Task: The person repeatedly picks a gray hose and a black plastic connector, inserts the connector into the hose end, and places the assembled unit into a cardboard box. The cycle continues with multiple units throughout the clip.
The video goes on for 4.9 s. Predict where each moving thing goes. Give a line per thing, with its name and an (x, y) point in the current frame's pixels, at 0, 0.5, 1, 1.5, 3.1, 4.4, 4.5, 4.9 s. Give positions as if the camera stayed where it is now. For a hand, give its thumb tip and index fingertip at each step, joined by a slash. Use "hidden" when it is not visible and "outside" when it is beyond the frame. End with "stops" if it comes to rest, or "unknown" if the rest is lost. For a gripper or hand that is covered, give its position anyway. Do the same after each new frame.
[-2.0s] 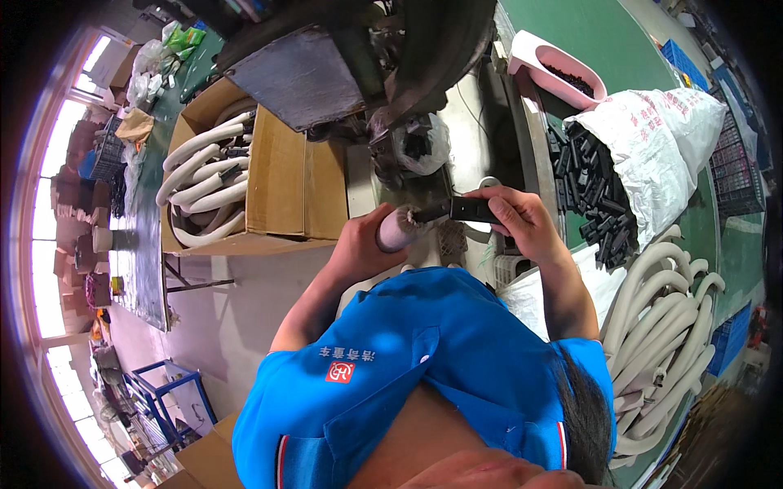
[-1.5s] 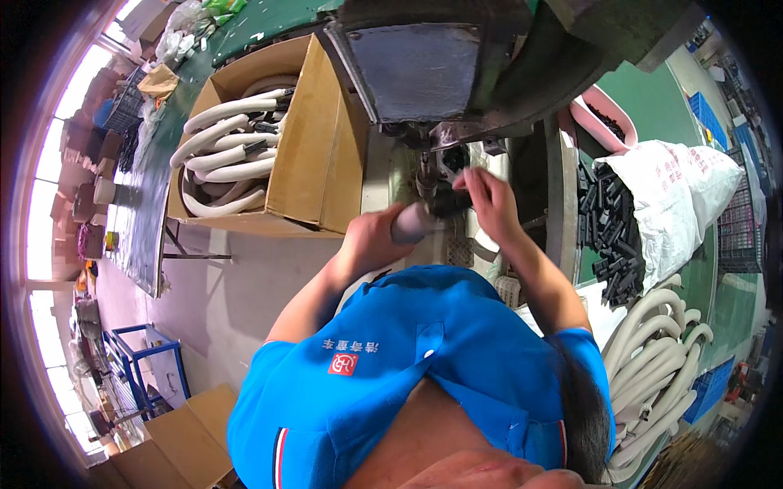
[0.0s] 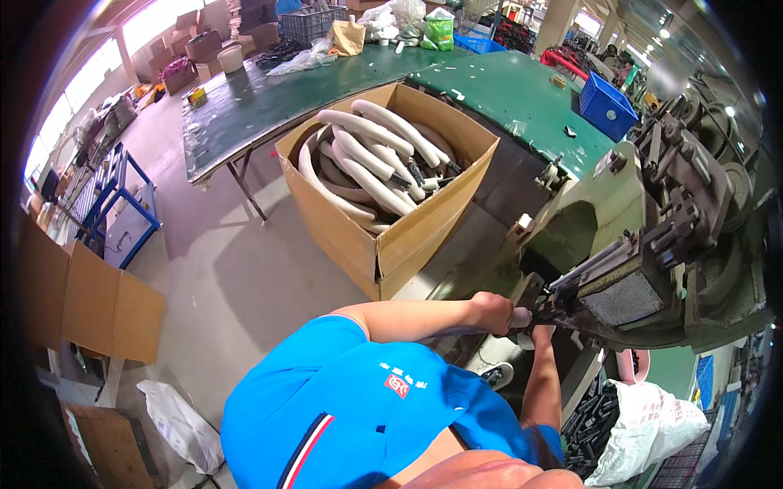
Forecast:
curved gray hose: (489, 323) (473, 333) (417, 322) (462, 347) (546, 399) (562, 405) (560, 411) (559, 402)
black plastic connector: (542, 317) (536, 356) (479, 318) (501, 358) hidden hidden hidden hidden
left hand: (499, 328)/(500, 322) (488, 349)/(497, 336) (431, 339)/(442, 316) (455, 361)/(468, 340) (548, 410)/(578, 378) (544, 424)/(578, 384) (542, 429)/(579, 390) (542, 422)/(578, 382)
right hand: (536, 301)/(550, 291) (549, 314)/(547, 314) (537, 310)/(537, 314) (524, 352)/(515, 362) (474, 410)/(485, 390) (562, 415)/(587, 409) (559, 413)/(579, 409) (557, 414)/(582, 403)

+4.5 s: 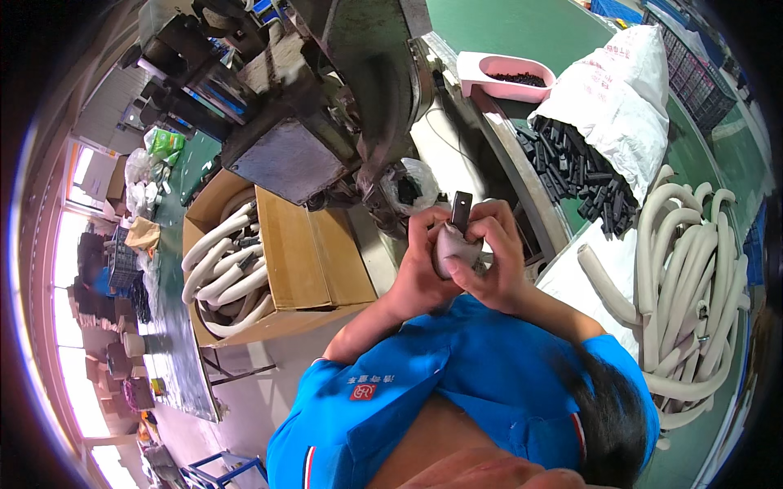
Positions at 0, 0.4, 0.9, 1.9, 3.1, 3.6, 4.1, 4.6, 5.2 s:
curved gray hose: (453, 253) (442, 249) (455, 256) (412, 276) (424, 319) (388, 275) (369, 262) (370, 255) (370, 252)
black plastic connector: hidden hidden hidden hidden (459, 278) (414, 214) (387, 202) (406, 197) (418, 188)
left hand: (474, 274)/(445, 214) (465, 271)/(435, 211) (471, 279)/(455, 209) (425, 297)/(409, 277) (422, 337)/(414, 316) (394, 297)/(381, 282) (379, 278)/(368, 265) (377, 275)/(369, 262) (381, 271)/(372, 259)
right hand: (448, 260)/(462, 231) (448, 263)/(462, 218) (451, 256)/(468, 239) (543, 191)/(559, 196) (438, 263)/(450, 264) (397, 183)/(410, 200) (377, 180)/(380, 168) (408, 194)/(411, 189) (417, 172)/(414, 163)

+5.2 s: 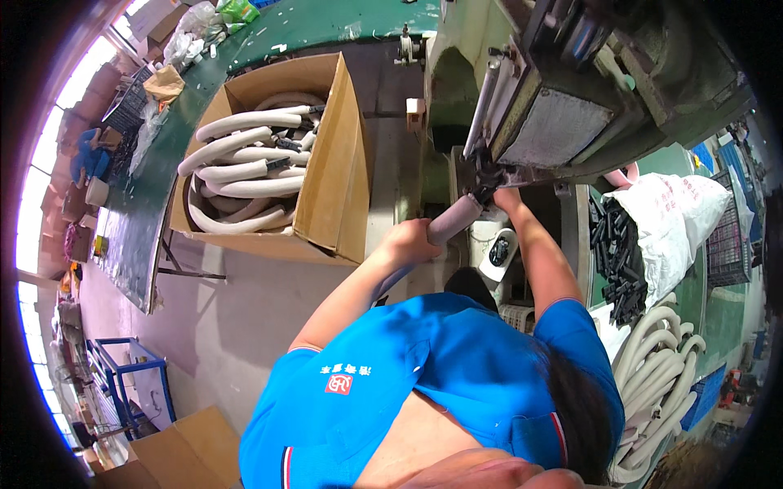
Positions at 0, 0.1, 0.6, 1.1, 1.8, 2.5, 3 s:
curved gray hose: (440, 229) (442, 228) (415, 257) (353, 271) (193, 211) (212, 175) (219, 213)
black plastic connector: (486, 192) (487, 192) (487, 229) (390, 200) (64, 136) (302, 146) (299, 151)
left hand: (436, 251)/(428, 235) (437, 251)/(430, 235) (412, 279)/(412, 252) (369, 287)/(360, 271) (178, 181)/(165, 182) (251, 175)/(241, 155) (276, 183)/(260, 160)
right hand: (484, 176)/(484, 166) (487, 174)/(487, 163) (491, 190)/(488, 187) (481, 194)/(480, 189) (566, 231)/(567, 228) (473, 218)/(487, 216) (621, 432)/(626, 452)

